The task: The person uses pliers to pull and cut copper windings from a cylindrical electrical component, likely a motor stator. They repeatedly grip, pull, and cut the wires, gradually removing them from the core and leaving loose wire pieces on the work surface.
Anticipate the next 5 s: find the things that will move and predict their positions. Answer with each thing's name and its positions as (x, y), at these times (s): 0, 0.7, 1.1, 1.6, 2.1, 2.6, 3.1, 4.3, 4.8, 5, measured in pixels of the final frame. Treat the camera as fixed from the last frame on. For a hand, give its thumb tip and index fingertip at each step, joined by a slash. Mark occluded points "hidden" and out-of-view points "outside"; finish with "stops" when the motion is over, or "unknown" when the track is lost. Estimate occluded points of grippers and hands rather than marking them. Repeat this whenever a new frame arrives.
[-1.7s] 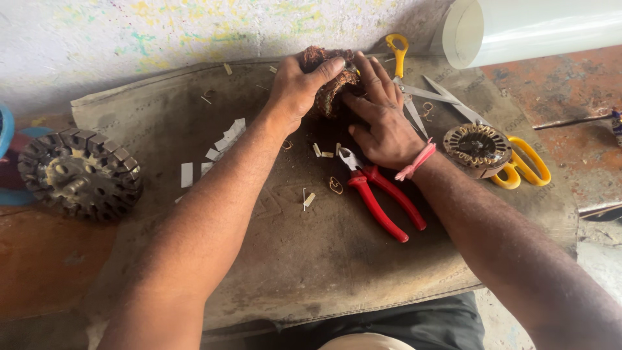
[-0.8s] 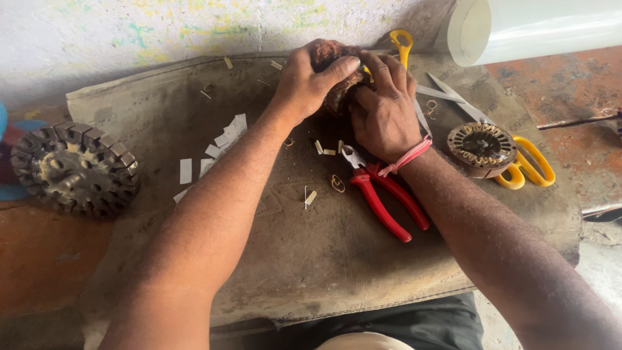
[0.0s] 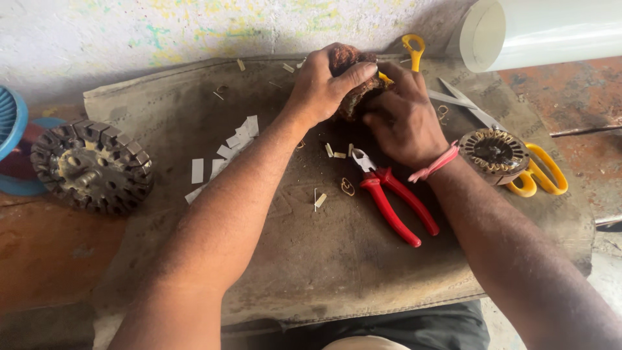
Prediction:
left hand: (371, 68)/(362, 64) (367, 70)/(359, 69) (366, 72)/(356, 77) (367, 70)/(362, 61) (371, 70)/(364, 53) (362, 64)/(354, 54) (361, 65)/(357, 56) (367, 67)/(360, 66) (373, 68)/(359, 73) (370, 67)/(365, 69)
right hand: (369, 122)/(370, 104) (373, 117)/(372, 111) (382, 109)/(385, 102) (361, 119)/(356, 111) (364, 108)/(359, 103) (382, 110)/(386, 115) (395, 93)/(406, 94) (369, 134)/(368, 95) (361, 136)/(367, 109) (359, 136)/(368, 114)

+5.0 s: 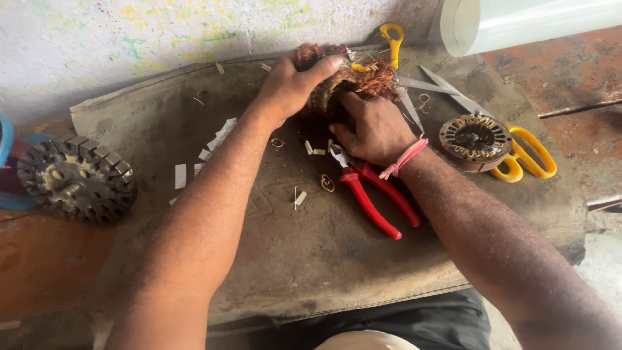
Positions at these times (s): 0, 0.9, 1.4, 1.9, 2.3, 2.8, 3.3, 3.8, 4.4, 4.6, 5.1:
left hand: (336, 62)/(336, 64) (339, 65)/(331, 69) (335, 67)/(332, 67) (338, 65)/(324, 67) (334, 61)/(322, 68) (331, 62)/(327, 64) (322, 59)/(304, 66) (338, 65)/(325, 72) (342, 61)/(339, 63) (346, 66)/(336, 65) (342, 64)/(336, 70)
right hand: (335, 131)/(343, 109) (340, 127)/(344, 102) (337, 138)/(333, 100) (334, 131)/(335, 106) (345, 122)/(340, 95) (336, 137)/(333, 100) (344, 127)/(332, 87) (345, 113)/(345, 100) (344, 107)/(339, 104) stops

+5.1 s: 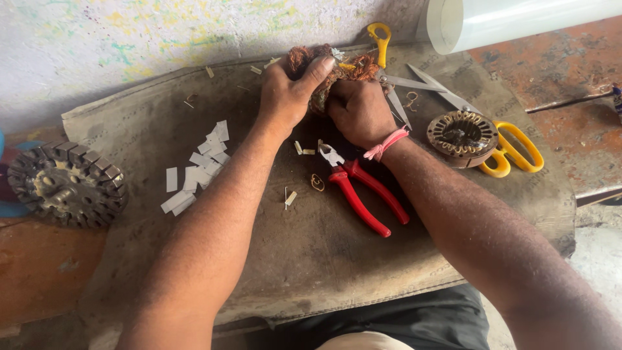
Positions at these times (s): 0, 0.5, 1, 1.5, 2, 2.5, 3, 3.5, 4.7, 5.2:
left hand: (328, 64)/(325, 70) (329, 64)/(319, 73) (324, 63)/(321, 63) (322, 63)/(320, 61) (316, 66)/(317, 65) (320, 63)/(320, 62) (319, 65)/(320, 63) (319, 66)/(322, 62) (318, 64)/(318, 70) (314, 66)/(319, 64)
right hand: (333, 104)/(329, 100) (339, 106)/(346, 100) (338, 123)/(340, 98) (349, 107)/(363, 106) (356, 87)/(366, 82) (343, 110)/(337, 101) (340, 108)/(337, 102) (344, 113)/(336, 103) (341, 109)/(337, 101) (338, 112)/(334, 104)

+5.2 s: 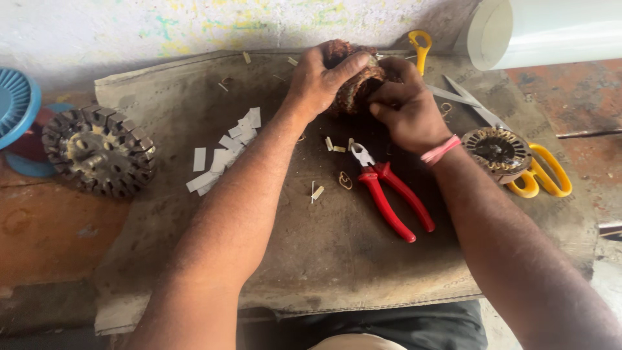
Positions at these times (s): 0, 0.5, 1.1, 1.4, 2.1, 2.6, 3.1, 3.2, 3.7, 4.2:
motor stator with copper windings: (355, 80) (357, 80) (355, 78) (354, 69) (356, 71) (350, 54) (346, 76) (345, 77) (343, 85) (346, 84)
left hand: (362, 61)/(361, 60) (363, 64)/(360, 64) (364, 63)/(346, 31) (361, 57)/(337, 4) (355, 58)/(341, 17) (348, 29)/outside (363, 49)/(334, 4) (365, 53)/(344, 16) (357, 66)/(353, 67) (359, 53)/(345, 60)
right hand: (373, 110)/(370, 102) (381, 111)/(390, 105) (374, 104)/(387, 69) (368, 94)/(387, 84) (382, 91)/(372, 90) (386, 107)/(380, 83) (359, 127)/(364, 96) (349, 131)/(361, 107) (381, 107)/(380, 103) (372, 106)/(384, 91)

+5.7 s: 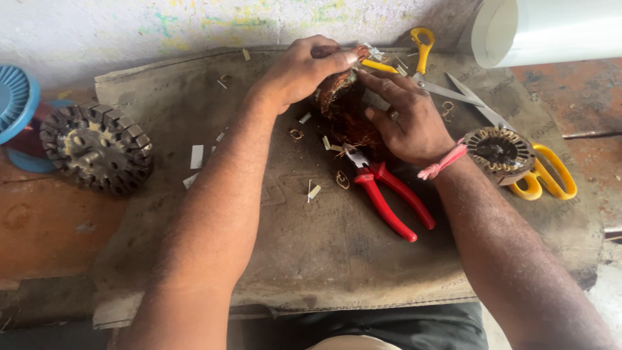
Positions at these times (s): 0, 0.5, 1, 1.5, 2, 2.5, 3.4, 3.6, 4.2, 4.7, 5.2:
motor stator with copper windings: (340, 89) (352, 91) (365, 90) (368, 92) (366, 93) (369, 93) (365, 93) stops
left hand: (349, 61)/(339, 57) (363, 74)/(348, 69) (373, 85)/(354, 57) (347, 90)/(332, 68) (351, 84)/(346, 60) (358, 83)/(342, 54) (352, 85)/(357, 53) (350, 84)/(358, 62) (357, 86)/(358, 54) (355, 83)/(353, 70) (358, 60)/(353, 68)
right hand: (371, 115)/(361, 72) (366, 114)/(374, 85) (353, 116)/(377, 60) (360, 134)/(376, 99) (361, 133)/(375, 99) (364, 130)/(380, 96) (362, 130)/(375, 98) (361, 132)/(375, 98) (360, 132)/(372, 100) (365, 135)/(372, 100) (365, 135)/(369, 100)

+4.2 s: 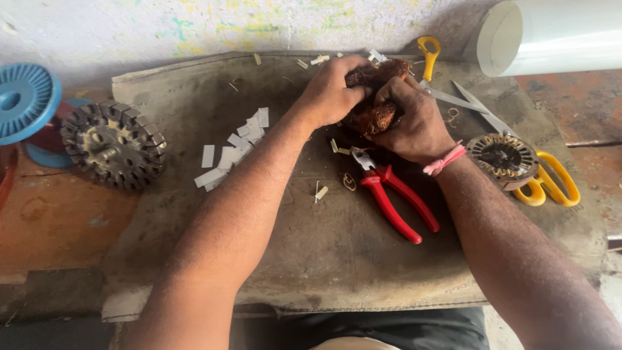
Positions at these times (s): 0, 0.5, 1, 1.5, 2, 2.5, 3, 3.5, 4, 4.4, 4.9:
motor stator with copper windings: (375, 99) (374, 100) (373, 101) (374, 98) (371, 99) (369, 97) (377, 88) (359, 88) (352, 85) (357, 89) (354, 95)
left hand: (366, 90)/(368, 59) (364, 87)/(362, 75) (367, 65)/(362, 72) (364, 87)/(359, 80) (359, 62)/(357, 53) (348, 75)/(357, 71) (389, 81)/(381, 50) (366, 45)/(353, 42) (355, 40)/(353, 50) (364, 54)/(361, 58) (361, 64)/(363, 59)
right hand: (368, 135)/(381, 104) (373, 138)/(381, 105) (372, 138)/(378, 104) (372, 136)/(381, 102) (368, 134)/(378, 99) (374, 131)/(371, 84) (374, 100)/(398, 59) (382, 134)/(370, 104) (370, 143)/(382, 147) (367, 143)/(376, 139) (377, 222)/(396, 195)

